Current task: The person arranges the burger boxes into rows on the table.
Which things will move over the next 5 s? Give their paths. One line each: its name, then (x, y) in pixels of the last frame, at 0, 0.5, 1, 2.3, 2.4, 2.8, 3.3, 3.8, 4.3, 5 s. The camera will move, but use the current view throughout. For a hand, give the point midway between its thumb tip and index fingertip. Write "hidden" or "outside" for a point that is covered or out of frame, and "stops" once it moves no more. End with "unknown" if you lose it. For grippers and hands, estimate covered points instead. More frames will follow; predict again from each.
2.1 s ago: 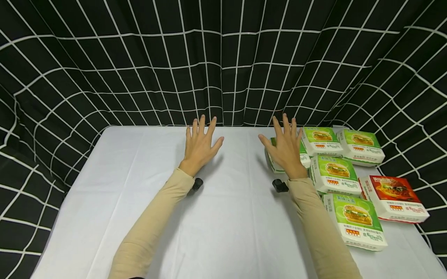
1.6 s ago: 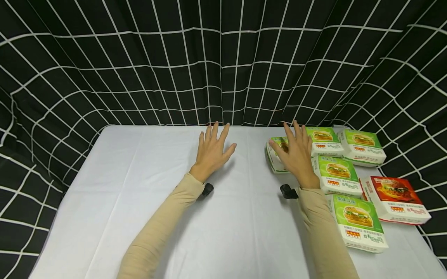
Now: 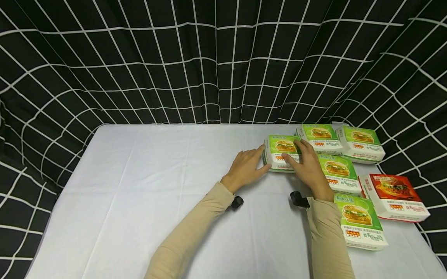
green and white burger box: (284, 153) (281, 153) (273, 152) (241, 152) (239, 151) (231, 150) (218, 147) (206, 144) (192, 143) (180, 142)
left hand: (272, 155) (271, 157) (264, 155) (233, 156) (231, 156) (224, 152) (209, 147) (198, 144) (184, 143) (170, 142)
right hand: (294, 146) (293, 149) (286, 150) (258, 155) (256, 154) (248, 154) (234, 151) (223, 148) (211, 148) (200, 147)

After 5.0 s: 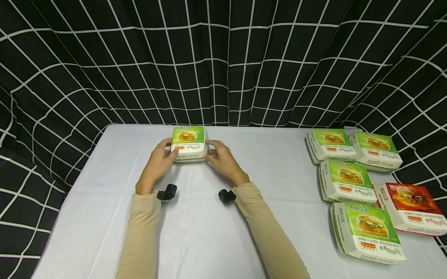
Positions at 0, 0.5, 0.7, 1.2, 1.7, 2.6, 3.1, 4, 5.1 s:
left hand: (178, 143) (173, 143) (172, 141) (175, 137) (194, 138) (240, 159) (260, 171) (296, 195) (332, 217)
right hand: (208, 149) (204, 149) (205, 149) (215, 146) (230, 145) (262, 156) (283, 163) (328, 177) (377, 202)

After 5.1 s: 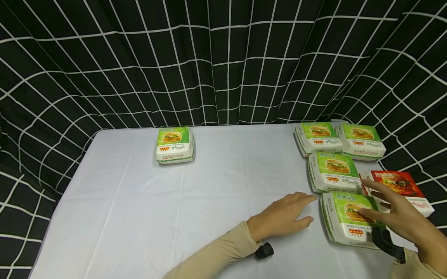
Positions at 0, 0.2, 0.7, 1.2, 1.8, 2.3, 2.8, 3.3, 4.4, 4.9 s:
green and white burger box: (353, 219) (352, 219) (335, 219) (317, 215) (300, 207) (285, 196) (272, 183) (261, 176) (245, 162) (237, 156)
left hand: (320, 208) (322, 210) (321, 213) (308, 211) (290, 202) (275, 193) (263, 182) (253, 175) (235, 164) (228, 160)
right hand: (363, 191) (366, 197) (351, 201) (334, 199) (314, 198) (301, 189) (289, 177) (277, 175) (261, 163) (254, 159)

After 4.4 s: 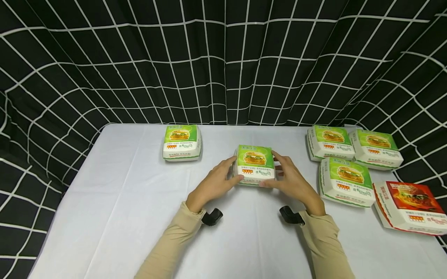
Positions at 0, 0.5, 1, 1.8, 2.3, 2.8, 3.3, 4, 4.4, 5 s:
green and white burger box: (254, 165) (246, 158) (238, 151) (228, 143) stops
left hand: (244, 166) (236, 161) (227, 156) (222, 152) (220, 151) (220, 151) (221, 149) (229, 149) (242, 155) (265, 168)
right hand: (270, 167) (263, 162) (255, 157) (246, 152) (243, 153) (242, 153) (247, 153) (264, 153) (281, 156) (306, 164)

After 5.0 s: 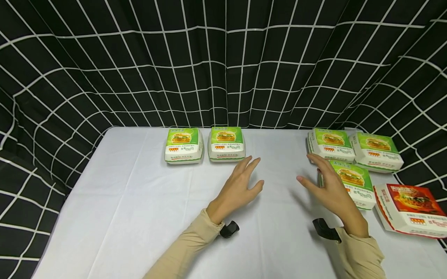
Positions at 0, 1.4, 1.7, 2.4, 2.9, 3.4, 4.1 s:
green and white burger box: (349, 183) (349, 183) (347, 184) (326, 185) (316, 183) (308, 179) (298, 172)
left hand: (265, 170) (300, 181) (310, 185) (309, 189) (302, 185) (294, 182) (284, 175)
right hand: (306, 166) (367, 175) (364, 179) (343, 181) (333, 179) (324, 176) (314, 176)

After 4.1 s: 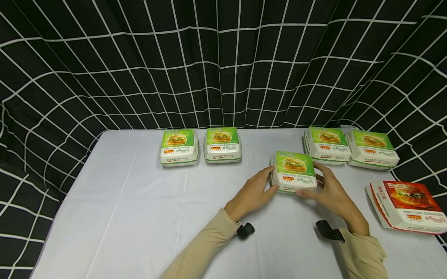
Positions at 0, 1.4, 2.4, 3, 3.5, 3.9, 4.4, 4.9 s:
green and white burger box: (294, 171) (272, 151) (266, 144) stops
left hand: (281, 175) (264, 165) (260, 163) (260, 161) (261, 159) (270, 159) (288, 158) (306, 156)
right hand: (311, 175) (289, 156) (283, 151) (285, 151) (291, 151) (300, 149) (320, 147) (343, 141)

